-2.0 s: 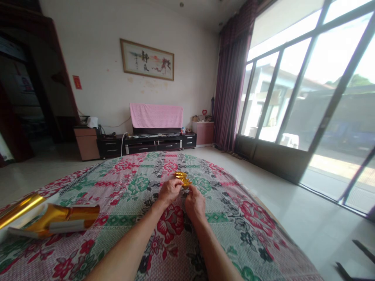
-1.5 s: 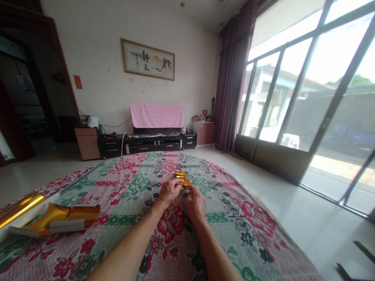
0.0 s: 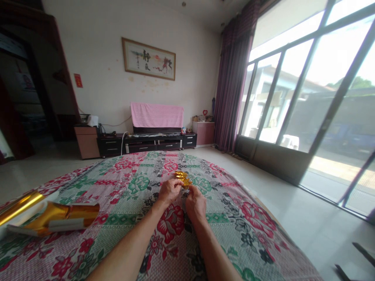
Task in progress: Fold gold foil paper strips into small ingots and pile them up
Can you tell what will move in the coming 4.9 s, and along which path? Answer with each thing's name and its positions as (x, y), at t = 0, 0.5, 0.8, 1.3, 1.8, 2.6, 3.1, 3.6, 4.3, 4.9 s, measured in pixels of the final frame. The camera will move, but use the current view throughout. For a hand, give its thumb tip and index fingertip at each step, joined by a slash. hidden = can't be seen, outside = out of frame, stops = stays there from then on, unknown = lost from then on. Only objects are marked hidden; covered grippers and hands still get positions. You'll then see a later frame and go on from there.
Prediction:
left hand: (180, 185)/(183, 184) (179, 185)/(183, 183) (179, 185)/(183, 185) (180, 185)/(183, 183) (179, 186)/(183, 180) (156, 199)/(164, 198) (121, 217)/(133, 215) (51, 211)/(66, 195) (59, 213)/(69, 202) (52, 217)/(64, 207)
right hand: (193, 192)/(188, 186) (193, 192)/(188, 186) (193, 193)/(188, 186) (193, 192)/(188, 186) (193, 192)/(188, 187) (184, 197)/(178, 200) (166, 205)/(162, 207) (87, 221)/(90, 215) (81, 229)/(81, 237) (82, 231)/(79, 242)

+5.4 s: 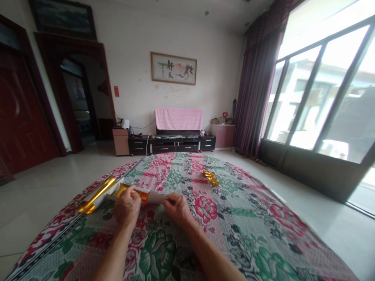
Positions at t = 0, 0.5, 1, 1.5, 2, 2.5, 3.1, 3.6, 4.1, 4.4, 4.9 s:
small gold foil sheet with white back: (156, 199) (179, 196) (177, 194) (178, 192) (181, 192) (181, 201) (185, 196) (193, 195) (195, 195) (195, 193) (193, 198)
left hand: (132, 192)/(135, 187) (158, 189)/(159, 186) (169, 193)/(166, 189) (174, 190)/(170, 184) (179, 189)/(178, 188) (179, 188)/(181, 188) (184, 190)/(185, 189) (189, 201)/(193, 200) (191, 205)/(195, 203) (188, 200)/(193, 200) (189, 194)/(191, 193)
right hand: (164, 201)/(162, 205) (185, 203)/(181, 204) (185, 205)/(181, 205) (187, 204)/(184, 204) (191, 200)/(187, 200) (195, 196)/(188, 205) (193, 197)/(189, 197) (198, 193)/(192, 196) (196, 195)/(193, 194) (199, 192)/(194, 191) (196, 195)/(189, 192)

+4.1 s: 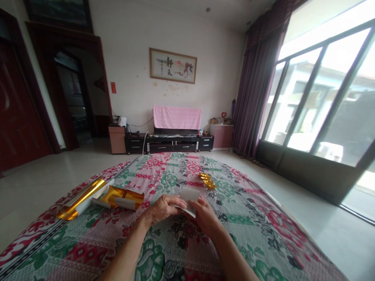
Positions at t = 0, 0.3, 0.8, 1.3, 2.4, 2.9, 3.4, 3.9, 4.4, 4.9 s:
small gold foil sheet with white back: (189, 201) (189, 198) (186, 203) (185, 204) (185, 203) (185, 204) (185, 204) (184, 207) (183, 204) (179, 199)
left hand: (183, 212)/(188, 210) (181, 206)/(186, 206) (182, 199)/(185, 198) (183, 198)/(181, 185) (181, 197)/(182, 196) (181, 197)/(182, 198) (182, 197)/(182, 198) (184, 199)/(185, 199) (183, 197)/(183, 199) (178, 192)/(178, 191)

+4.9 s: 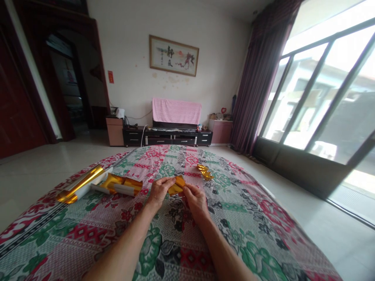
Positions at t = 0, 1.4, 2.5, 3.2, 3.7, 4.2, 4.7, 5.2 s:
small gold foil sheet with white back: (177, 187) (186, 182) (181, 184) (181, 186) (180, 195) (181, 191) (179, 186) (178, 185)
left hand: (176, 180)/(176, 180) (182, 177)/(182, 178) (180, 177)/(180, 179) (178, 180)/(178, 181) (182, 186)/(183, 188) (179, 185)/(180, 187) (175, 181)/(173, 186) (174, 181)/(174, 184)
right hand: (184, 187)/(181, 186) (179, 190)/(175, 196) (186, 185)/(181, 189) (191, 184)/(186, 183) (187, 187)/(184, 185) (190, 185)/(188, 183) (189, 190)/(186, 184) (184, 193)/(181, 184)

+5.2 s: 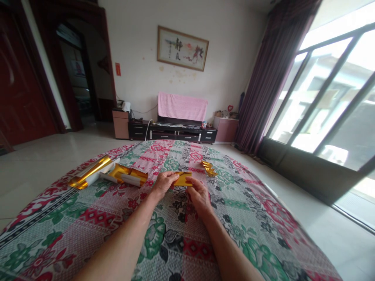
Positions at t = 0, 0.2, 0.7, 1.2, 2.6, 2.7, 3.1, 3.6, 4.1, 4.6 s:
left hand: (179, 175)/(179, 178) (181, 176)/(180, 178) (180, 175)/(179, 171) (181, 182)/(184, 177) (182, 178)/(184, 174) stops
right hand: (188, 187)/(186, 179) (189, 183)/(186, 182) (191, 182)/(187, 181) (192, 181)/(188, 180) (192, 181)/(189, 179) (192, 181)/(189, 179) (192, 182)/(189, 179) (192, 182)/(189, 179) (192, 180)/(194, 175) (191, 181)/(192, 178)

